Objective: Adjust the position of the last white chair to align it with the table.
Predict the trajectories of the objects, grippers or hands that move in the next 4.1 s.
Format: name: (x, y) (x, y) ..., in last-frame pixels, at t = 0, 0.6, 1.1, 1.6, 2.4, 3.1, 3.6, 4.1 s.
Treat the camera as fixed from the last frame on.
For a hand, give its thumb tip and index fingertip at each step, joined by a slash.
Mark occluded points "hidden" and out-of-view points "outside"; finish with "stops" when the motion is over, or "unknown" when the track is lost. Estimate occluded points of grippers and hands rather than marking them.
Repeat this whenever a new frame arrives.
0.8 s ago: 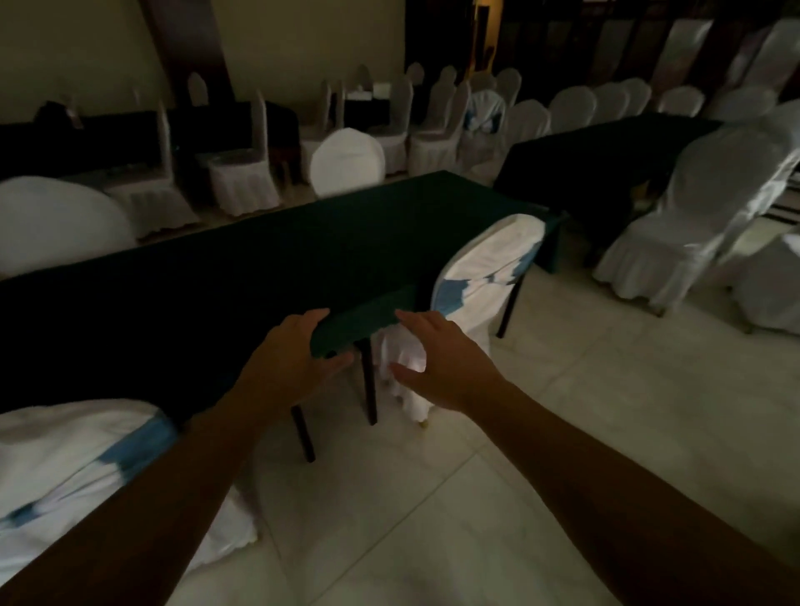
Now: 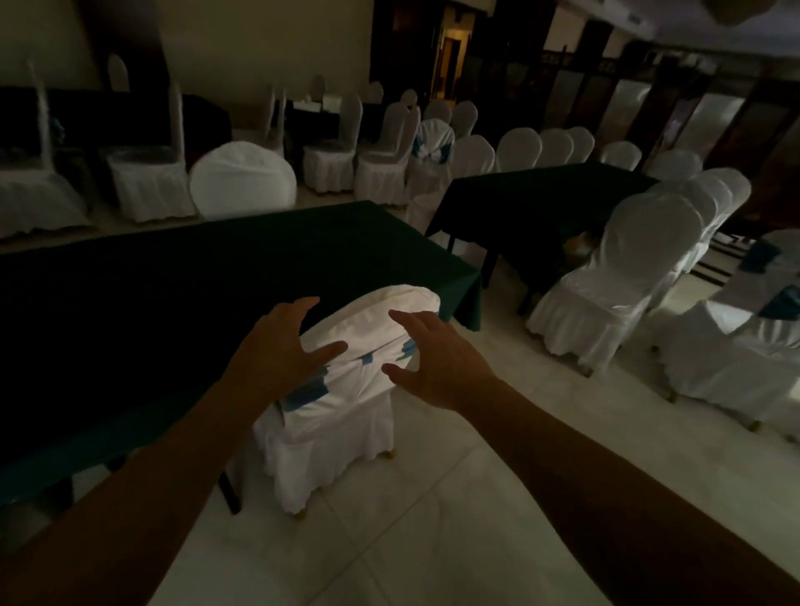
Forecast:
white covered chair with blue sash: (344, 387) (344, 387) (353, 378) (354, 380) (381, 379) (384, 369) (372, 366) (374, 368)
left hand: (345, 346)/(310, 296) (356, 295)/(321, 268) (362, 321)/(334, 316) (355, 321)/(337, 317) (386, 333)/(365, 318) (372, 324)/(358, 316) (356, 323)/(342, 316) (364, 323)/(349, 314)
right hand: (383, 365)/(395, 308) (381, 288)/(378, 249) (408, 309)/(398, 290) (412, 306)/(407, 298) (446, 303)/(440, 294) (449, 297)/(444, 288) (435, 292)/(429, 283) (439, 298)/(432, 284)

